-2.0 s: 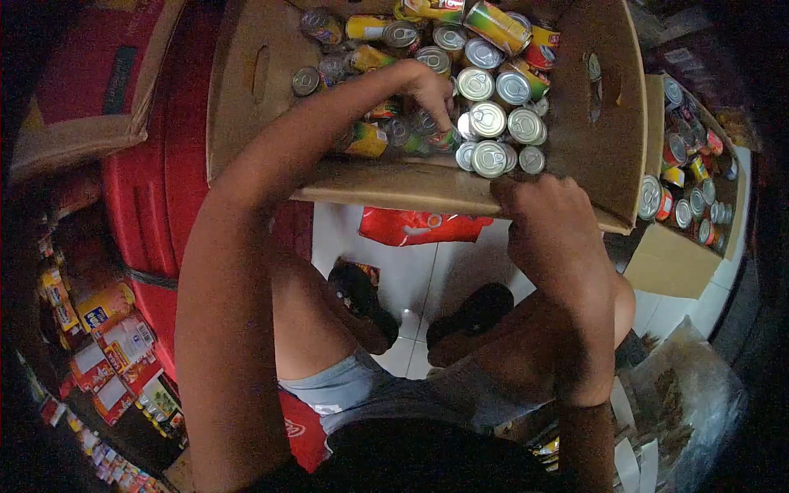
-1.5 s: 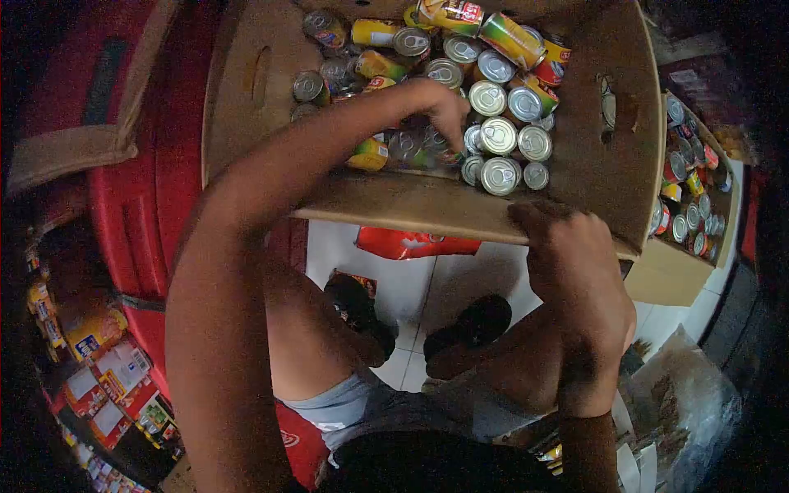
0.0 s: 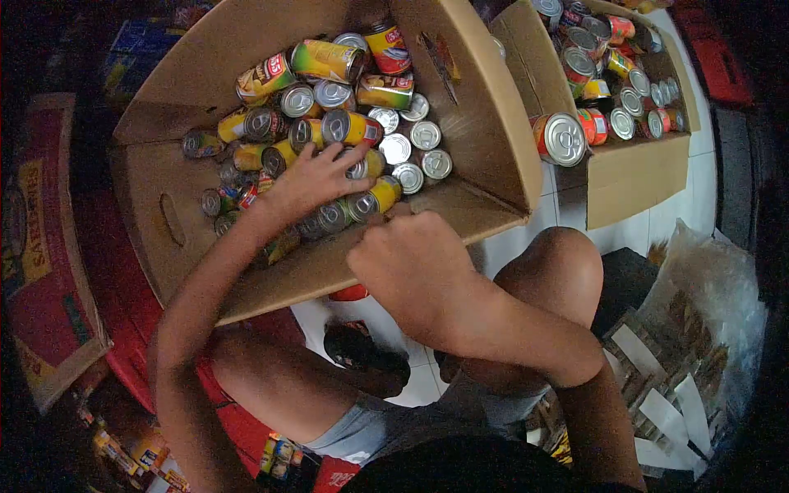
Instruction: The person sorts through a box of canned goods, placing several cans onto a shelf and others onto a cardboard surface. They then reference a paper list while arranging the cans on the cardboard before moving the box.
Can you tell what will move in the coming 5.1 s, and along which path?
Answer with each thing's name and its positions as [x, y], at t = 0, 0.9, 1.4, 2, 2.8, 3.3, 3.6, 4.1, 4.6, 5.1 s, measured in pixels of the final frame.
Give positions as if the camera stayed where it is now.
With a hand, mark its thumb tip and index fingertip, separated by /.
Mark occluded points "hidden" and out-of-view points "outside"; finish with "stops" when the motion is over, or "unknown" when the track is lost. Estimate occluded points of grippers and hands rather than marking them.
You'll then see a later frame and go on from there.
large open cardboard box of cans: [333, 154] [302, 167] [307, 152] [312, 157] [333, 162] [315, 150] [311, 148] [328, 138] [329, 135] [347, 144]
left hand: [339, 184]/[364, 181] [278, 221]/[312, 185] [425, 143]/[437, 135] [427, 177]/[450, 175] [360, 61]/[366, 44] [409, 143]/[412, 117] [424, 185]/[427, 125] [403, 144]/[384, 109] [381, 145]/[360, 141] [318, 118]/[312, 109]
right hand: [390, 275]/[389, 272] [391, 273]/[387, 269] [389, 277]/[385, 267] [379, 286]/[377, 276] [374, 277]/[367, 267] [380, 276]/[377, 267] [383, 277]/[379, 267] [385, 279]/[383, 270] stops

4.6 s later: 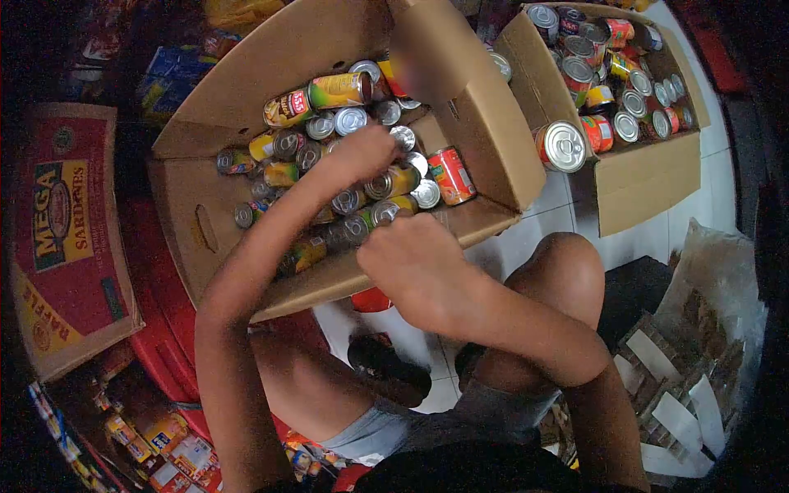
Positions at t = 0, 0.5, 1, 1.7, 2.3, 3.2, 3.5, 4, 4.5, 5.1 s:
yellow and green labelled can: [340, 90] [340, 90] [340, 90] [340, 90] [340, 90] [340, 90] [340, 90] [328, 85] [318, 82] hidden
yellow 555 can with food picture: [287, 107] [287, 107] [287, 107] [287, 107] [287, 107] [287, 107] [287, 107] [287, 107] [287, 107] [250, 126]
left hand: [399, 163]/[379, 160] [341, 140]/[335, 131] [372, 139]/[365, 134] [412, 128]/[414, 103] [377, 137]/[383, 113] [357, 138]/[357, 119] [343, 141]/[338, 127] [350, 79]/[373, 58] [361, 88]/[359, 82] [297, 134]/[295, 118]

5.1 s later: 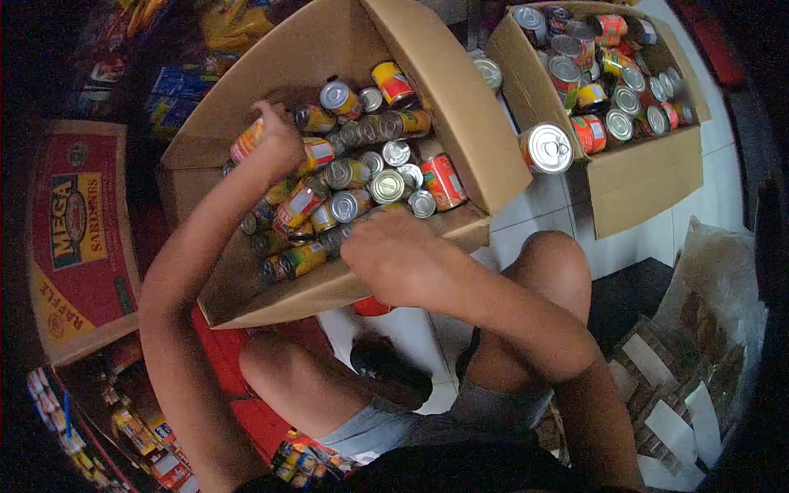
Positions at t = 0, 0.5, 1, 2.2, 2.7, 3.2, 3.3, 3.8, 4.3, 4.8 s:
red Ligo sardine can: hidden hidden hidden [333, 148] [327, 183] [329, 170] [332, 144] [319, 195] [281, 212] [332, 221]
red Ligo sardine can: hidden hidden hidden hidden hidden hidden hidden [286, 242] [247, 254] [256, 239]
large open cardboard box of cans: [343, 160] [342, 163] [337, 165] [330, 176] stops
left hand: [294, 145]/[292, 130] [343, 101]/[343, 92] [284, 142]/[285, 128] [336, 90]/[340, 98] [393, 81]/[385, 73] [358, 111]/[352, 94] [331, 109]/[328, 74] [261, 235]/[252, 182] [194, 235]/[211, 194] [187, 228]/[189, 173]
right hand: [375, 270]/[373, 264] [375, 271]/[370, 260] [378, 279]/[371, 261] [343, 188]/[359, 120] [362, 197]/[326, 155] [362, 186]/[337, 131] [351, 170]/[342, 104] [295, 202]/[289, 169] [269, 170]/[248, 185] [376, 163]/[269, 160]

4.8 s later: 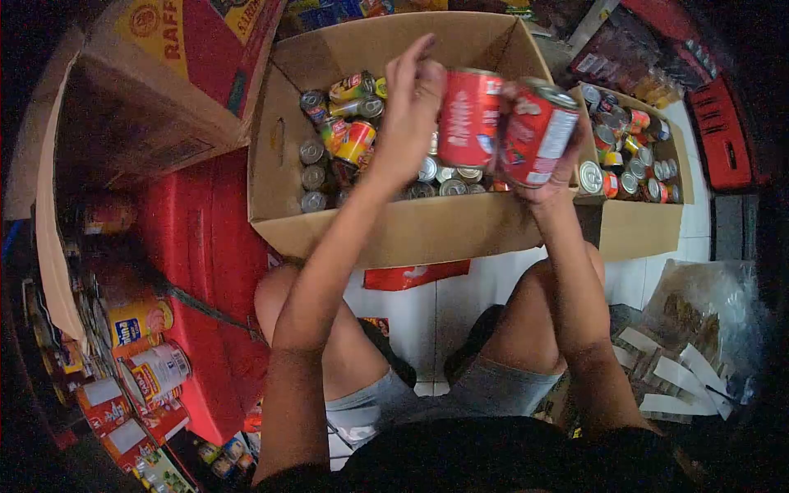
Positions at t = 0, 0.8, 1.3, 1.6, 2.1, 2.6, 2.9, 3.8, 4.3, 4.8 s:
red Ligo sardine can: [539, 133] [557, 83] [564, 88] [563, 87] [561, 88] [560, 88] [558, 90] [553, 83] [558, 90] [554, 90]
red Ligo sardine can: [470, 118] [509, 74] [517, 76] [515, 75] [513, 76] [510, 77] [509, 79] [506, 75] [508, 80] [506, 82]
yellow and red 555 can: hidden [398, 155] [408, 159] [351, 93] [336, 101] [336, 101] [336, 101] hidden hidden hidden
left hand: [440, 71]/[423, 45] [327, 150]/[322, 132] [401, 180]/[417, 144] [356, 119]/[354, 77] [386, 149]/[379, 125] [345, 153]/[348, 118] [314, 123]/[315, 101] [352, 134]/[355, 117] [385, 213]/[386, 193] [415, 197]/[445, 167]
right hand: [590, 114]/[523, 81] [607, 82]/[540, 49] [598, 78]/[540, 59] [589, 73]/[540, 59] [591, 72]/[537, 59] [589, 71]/[535, 60] [587, 69]/[534, 61] [598, 97]/[540, 58] [589, 69]/[536, 57] [596, 91]/[544, 58]

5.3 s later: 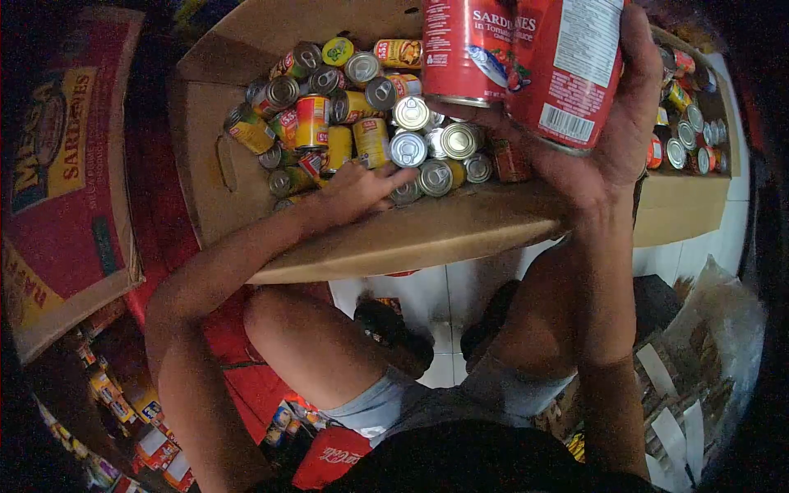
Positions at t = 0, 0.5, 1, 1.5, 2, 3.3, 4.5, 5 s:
red Ligo sardine can: [567, 68] [562, 61] [567, 50] [568, 49] [569, 48] [476, 152] hidden hidden
red Ligo sardine can: [469, 47] [463, 42] [464, 40] [463, 40] [469, 35] [379, 165] hidden hidden
small green can: hidden hidden [336, 198] [298, 211] [333, 220] [315, 235] stops
left hand: [389, 204]/[420, 172] [382, 211]/[416, 174] [310, 221]/[320, 177] [286, 232]/[284, 183] [323, 233]/[351, 185] [352, 170]/[339, 159] unknown
right hand: [654, 25]/outside [640, 13]/outside [650, 22]/outside [642, 20]/outside [633, 13]/outside [513, 76]/[425, 68] unknown

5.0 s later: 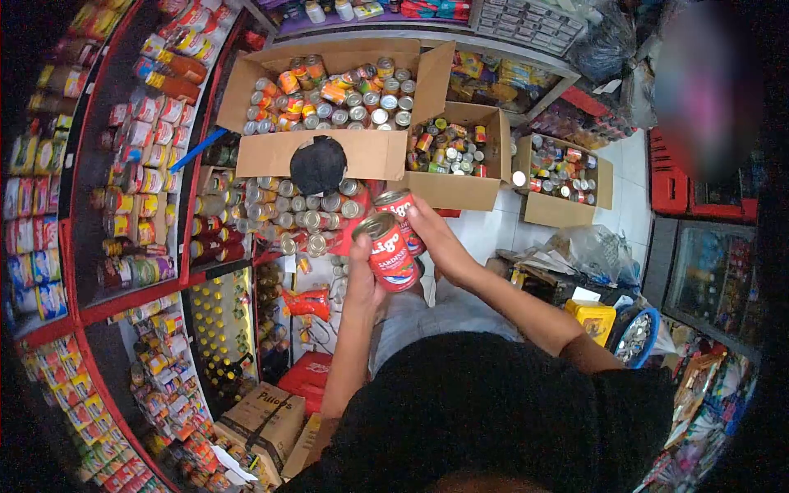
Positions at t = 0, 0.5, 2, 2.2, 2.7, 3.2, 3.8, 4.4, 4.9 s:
red Ligo sardine can: [401, 219] [454, 159] [463, 139] [461, 137] [340, 316] outside outside outside outside
red Ligo sardine can: [387, 253] [431, 173] [436, 150] [430, 154] [323, 350] outside outside outside outside
yellow and red Mega can: [480, 133] [480, 133] [505, 166] [497, 152] [404, 197] [265, 483] outside outside outside
left hand: [356, 232]/[381, 214] [397, 158]/[430, 158] [405, 129]/[437, 143] [381, 130]/[438, 136] [258, 345]/[287, 305] outside outside outside outside
right hand: [413, 207]/[400, 194] [461, 160]/[460, 156] [519, 146]/[506, 140] [521, 130]/[500, 121] [378, 211]/[349, 214] outside/[238, 484] outside outside outside

